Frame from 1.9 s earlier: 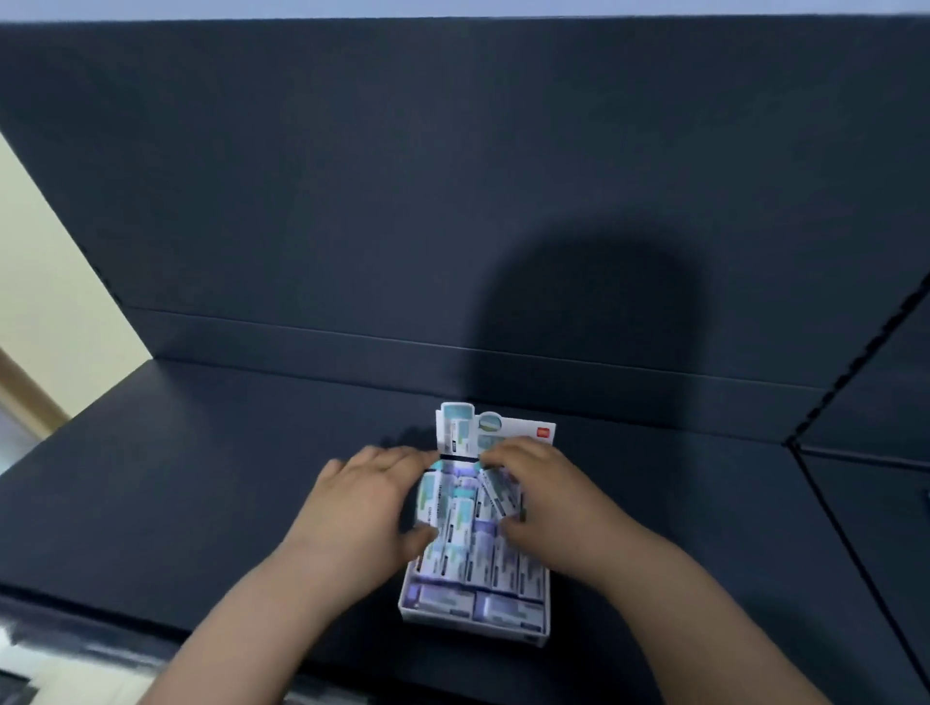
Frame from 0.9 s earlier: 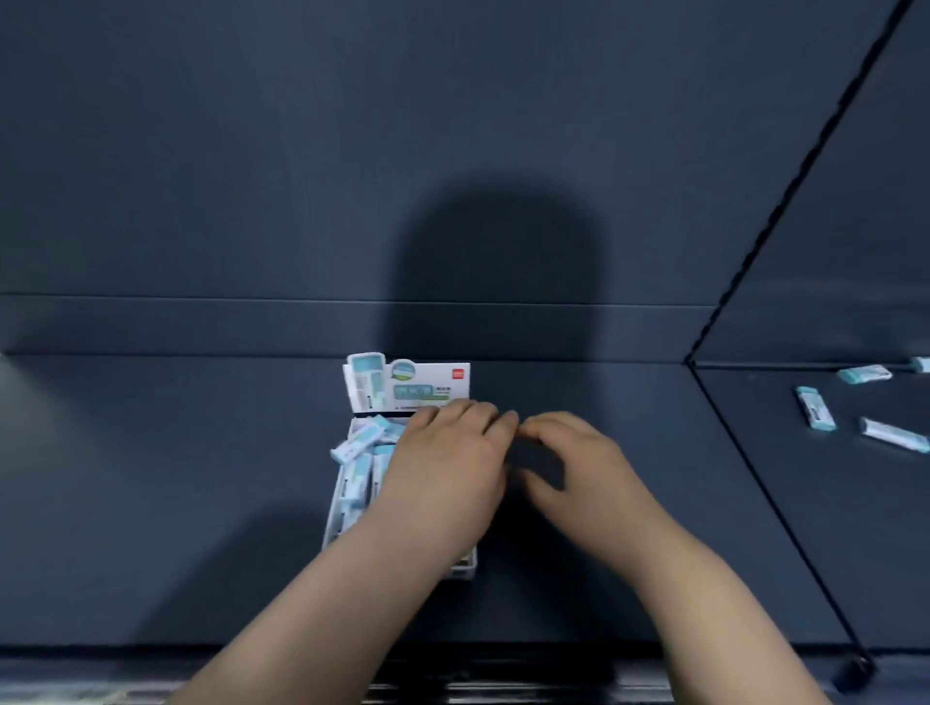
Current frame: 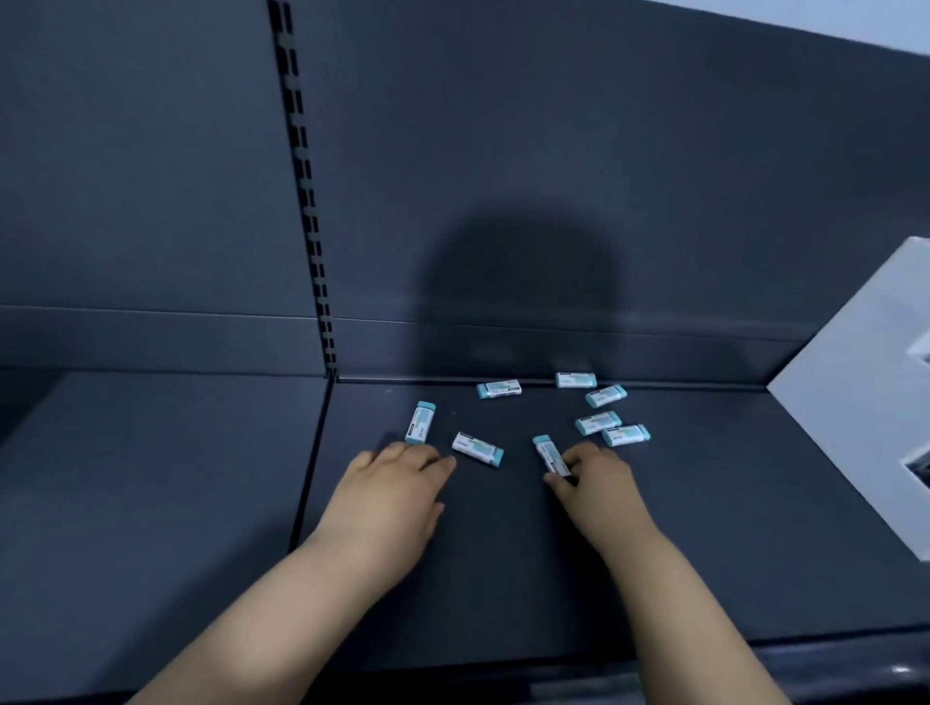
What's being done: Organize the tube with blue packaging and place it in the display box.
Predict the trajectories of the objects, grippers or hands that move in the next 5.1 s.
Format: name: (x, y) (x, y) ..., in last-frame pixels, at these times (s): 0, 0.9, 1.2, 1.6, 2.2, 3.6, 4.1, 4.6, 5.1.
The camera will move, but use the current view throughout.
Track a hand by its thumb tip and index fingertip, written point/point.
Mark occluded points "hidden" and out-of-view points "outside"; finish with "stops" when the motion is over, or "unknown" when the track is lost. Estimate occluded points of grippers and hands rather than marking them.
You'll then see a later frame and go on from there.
blue and white eraser pack: (477, 449) (536, 451) (529, 468) (523, 489) (514, 497) (43, 537) outside hidden hidden
blue and white eraser pack: (551, 455) (578, 465) (583, 469) (582, 479) (564, 496) (129, 508) outside hidden hidden
left hand: (451, 483)/(466, 428) (524, 451)/(524, 433) (521, 459)/(515, 434) (517, 481)/(513, 427) (521, 523)/(519, 447) (51, 588)/(64, 485) outside outside (392, 532)/(415, 470)
right hand: (547, 471)/(563, 458) (598, 457)/(586, 467) (603, 460)/(596, 471) (595, 470)/(594, 479) (571, 516)/(551, 457) (117, 562)/(109, 467) outside outside/(26, 421) (494, 514)/(517, 461)

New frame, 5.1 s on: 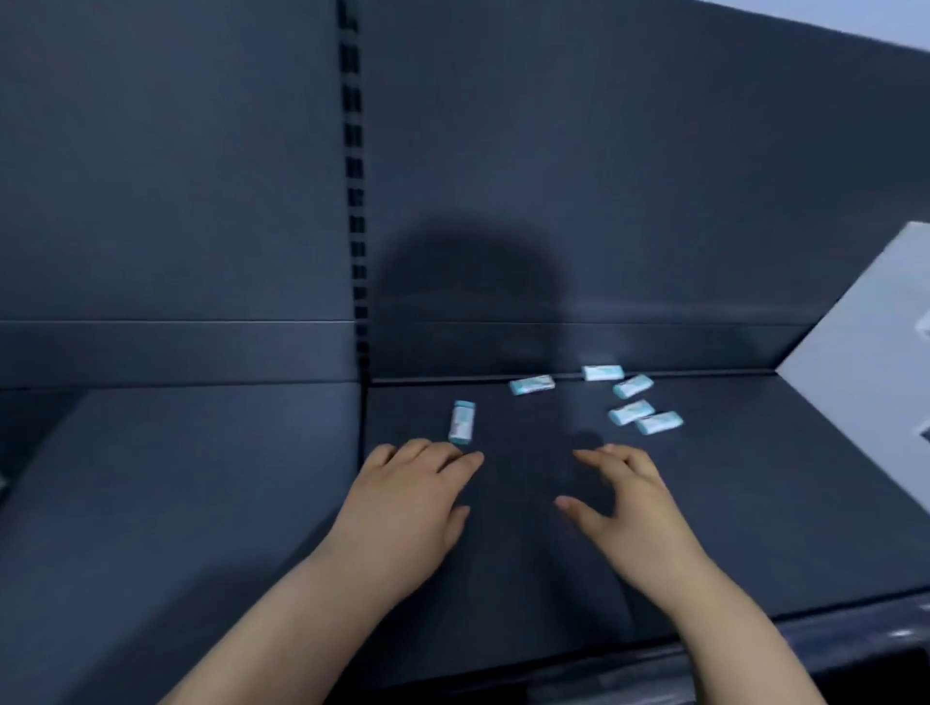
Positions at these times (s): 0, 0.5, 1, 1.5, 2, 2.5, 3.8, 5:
blue and white eraser pack: (631, 413) (631, 413) (630, 413) (615, 457) (612, 448) (436, 459) outside hidden
blue and white eraser pack: (660, 423) (651, 424) (727, 419) (708, 452) (659, 442) (468, 461) outside hidden
left hand: (461, 530)/(476, 466) (589, 558)/(580, 490) (623, 414)/(620, 378) (634, 474)/(615, 404) (641, 461)/(639, 402) (451, 493)/(451, 407) outside (397, 530)/(407, 466)
right hand: (557, 505)/(571, 452) (630, 423)/(664, 395) (717, 458)/(739, 382) (698, 481)/(698, 408) (652, 477)/(645, 418) (445, 504)/(453, 417) outside (483, 488)/(494, 440)

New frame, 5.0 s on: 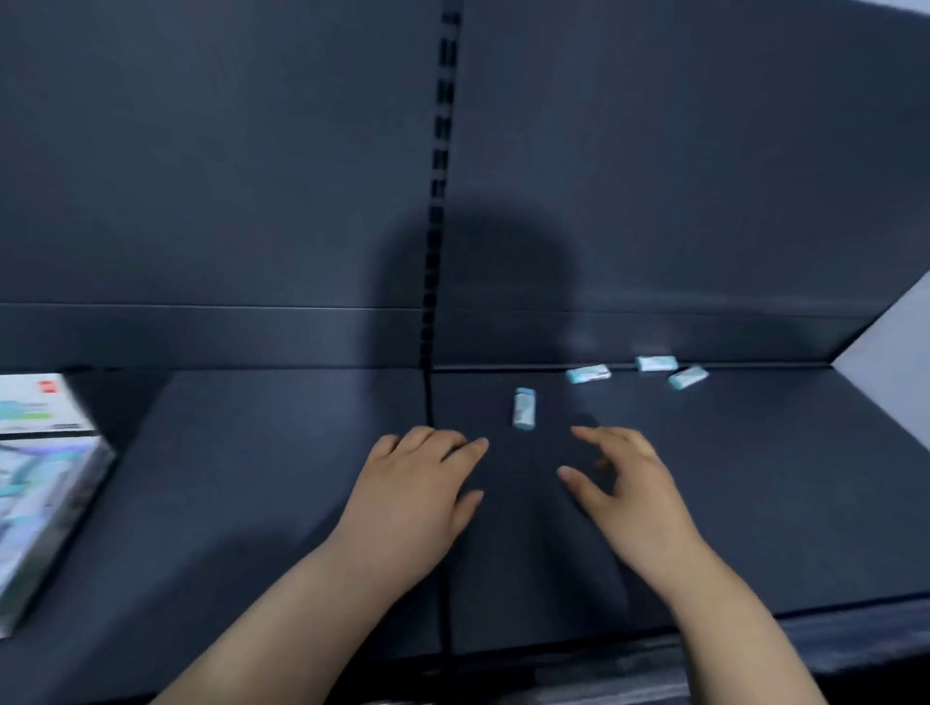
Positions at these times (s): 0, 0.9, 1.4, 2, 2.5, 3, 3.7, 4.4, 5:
blue and white eraser pack: (525, 408) (559, 422) (651, 423) (649, 455) (523, 436) (461, 496) (115, 545) (2, 527) outside
blue and white eraser pack: (589, 374) (589, 374) (653, 415) (666, 436) (551, 434) (491, 500) (116, 563) (20, 530) outside
left hand: (481, 508)/(487, 448) (574, 442)/(565, 367) (669, 442)/(642, 359) (681, 473)/(645, 413) (534, 453)/(535, 390) (458, 546)/(470, 464) (98, 621)/(120, 509) outside (157, 659)/(203, 569)
right hand: (560, 471)/(568, 425) (646, 399)/(626, 378) (658, 431)/(655, 417) (675, 462)/(639, 413) (542, 466)/(530, 399) (472, 540)/(480, 446) (98, 622)/(121, 496) outside/(23, 528) (168, 665)/(203, 595)

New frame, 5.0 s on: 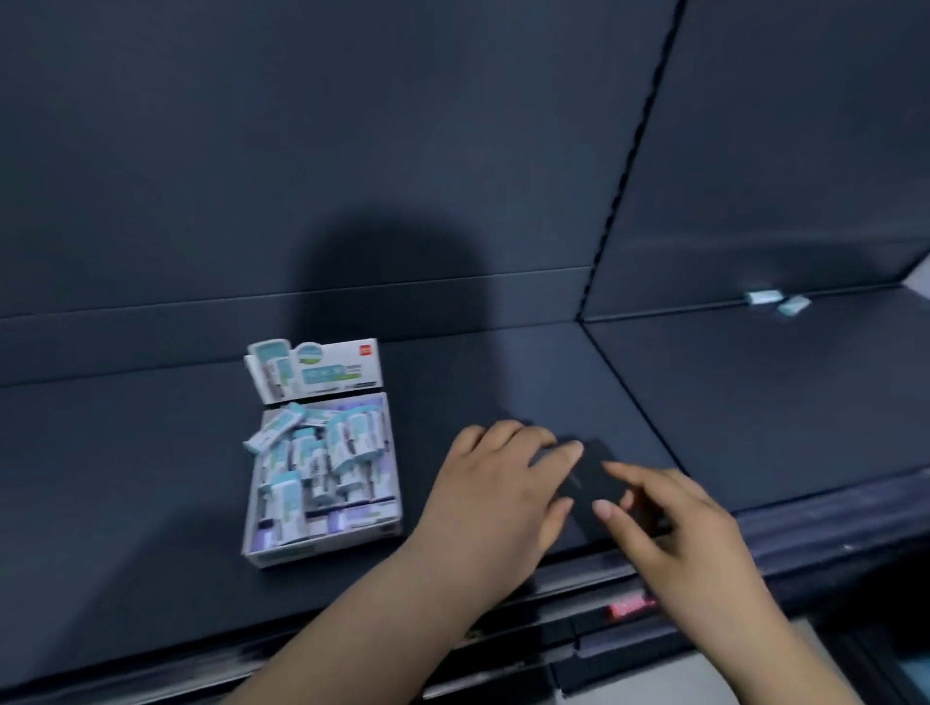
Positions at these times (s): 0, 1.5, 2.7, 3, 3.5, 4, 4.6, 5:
blue and white eraser pack: (763, 297) (775, 297) (842, 341) (837, 336) (868, 345) (877, 352) (664, 455) (597, 449)
blue and white eraser pack: (793, 305) (791, 307) (859, 353) (864, 352) (860, 352) (868, 350) (707, 440) (633, 427)
left hand: (567, 515)/(571, 455) (756, 308)/(752, 291) (820, 339)/(796, 328) (813, 354)/(794, 335) (865, 361)/(830, 336) (866, 369)/(841, 326) (650, 504)/(634, 424) (591, 495)/(560, 421)
right hand: (591, 511)/(590, 467) (798, 311)/(789, 291) (867, 365)/(824, 336) (864, 364)/(826, 329) (865, 372)/(826, 327) (869, 373)/(837, 333) (699, 477)/(688, 409) (635, 476)/(620, 401)

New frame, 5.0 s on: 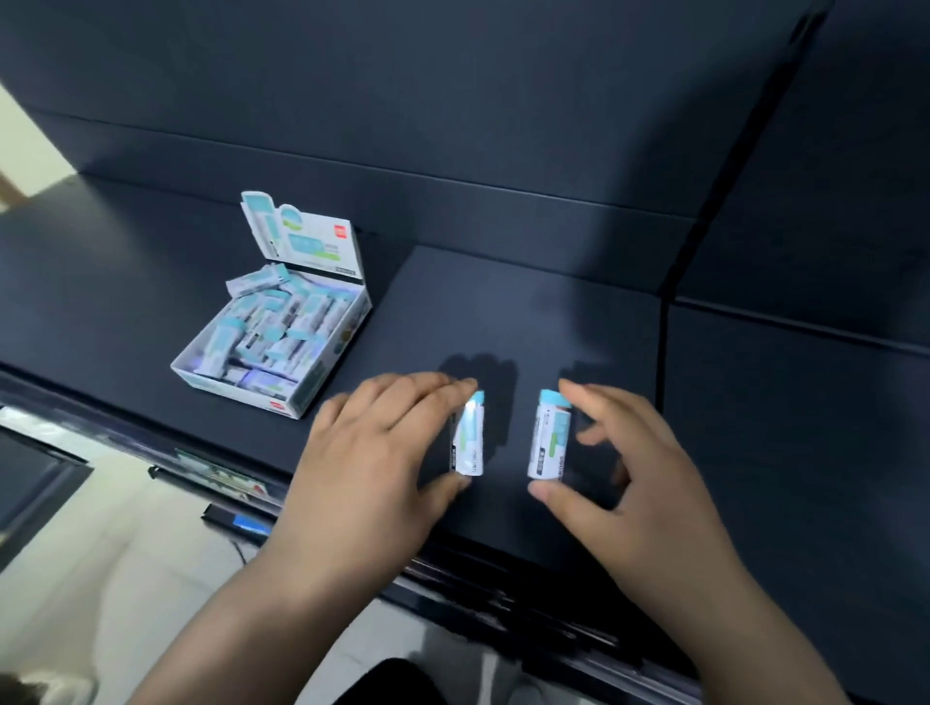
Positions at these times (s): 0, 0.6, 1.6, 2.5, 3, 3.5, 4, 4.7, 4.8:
blue and white eraser pack: (257, 279) (257, 279) (257, 279) (241, 290) (202, 269) (229, 295) (253, 288) (273, 275) (263, 275)
blue and white eraser pack: hidden (304, 288) (304, 288) (304, 288) (304, 288) (301, 282) (342, 300) (365, 297) (371, 293)
blue and white eraser pack: (469, 433) (124, 286) (133, 296) stops
blue and white eraser pack: (549, 435) (265, 350) (279, 365) stops
left hand: (465, 485)/(471, 384) (159, 336)/(195, 282) (191, 366)/(227, 340) (221, 313)/(241, 290) (176, 265)/(196, 249) (219, 349)/(213, 322) (225, 343)/(238, 320) (231, 337)/(266, 299) (201, 347)/(257, 316)
right hand: (530, 496)/(544, 394) (254, 386)/(269, 302) (264, 398)/(301, 355) (275, 309)/(291, 279) (228, 311)/(249, 324) (224, 265)/(264, 275) (320, 276)/(326, 271) (321, 281)/(317, 278) (330, 278)/(316, 265)

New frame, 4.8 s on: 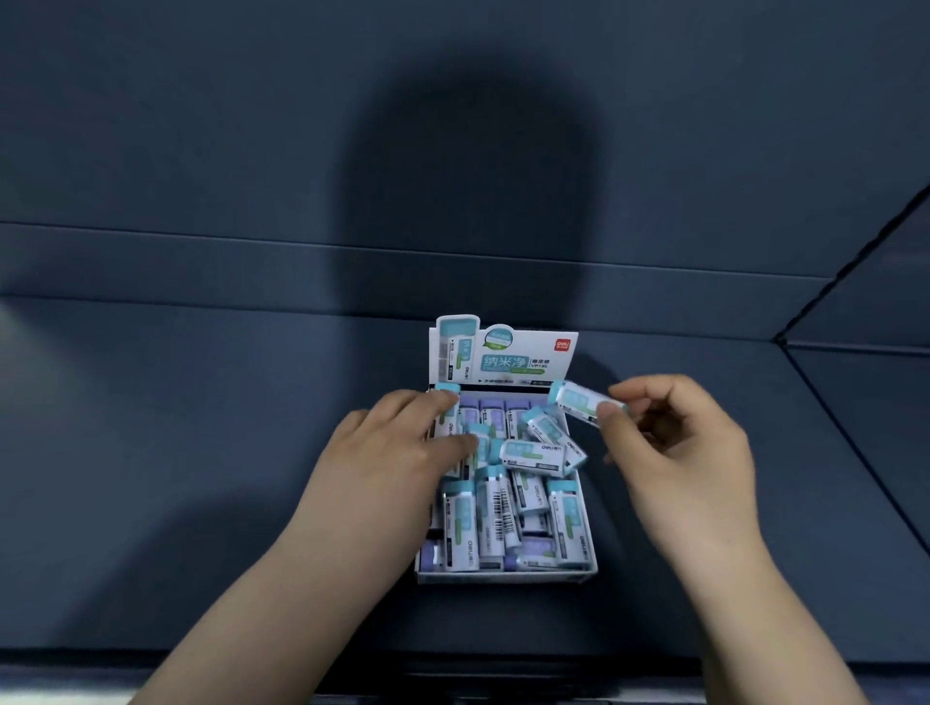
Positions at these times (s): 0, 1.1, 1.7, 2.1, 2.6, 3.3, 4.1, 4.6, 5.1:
blue and white eraser pack: (586, 403) (595, 419) (586, 426) (537, 428) (447, 466) (480, 473) (526, 505) (510, 502) (442, 494)
blue and white eraser pack: (478, 446) (492, 421) stops
blue and white eraser pack: (529, 456) (529, 456) (529, 456) (529, 456) (529, 456) (529, 456) (529, 456) (529, 456) (513, 508)
blue and white eraser pack: (568, 523) (568, 523) (568, 523) (568, 523) (568, 523) (568, 523) (568, 523) (568, 518) (560, 484)
left hand: (387, 520)/(457, 460) (450, 447)/(486, 375) (442, 437)/(449, 394) (469, 457)/(500, 402) (419, 501)/(441, 451) (458, 483)/(486, 448) (509, 513)/(518, 505) (487, 503)/(512, 485) (398, 505)/(463, 446)
right hand: (600, 406)/(604, 398) (623, 425)/(606, 414) (621, 428)/(602, 405) (546, 444)/(550, 418) (559, 457)/(546, 413) (578, 464)/(538, 435) (574, 489)/(526, 480) (557, 559)/(549, 482) (517, 521)/(515, 446)

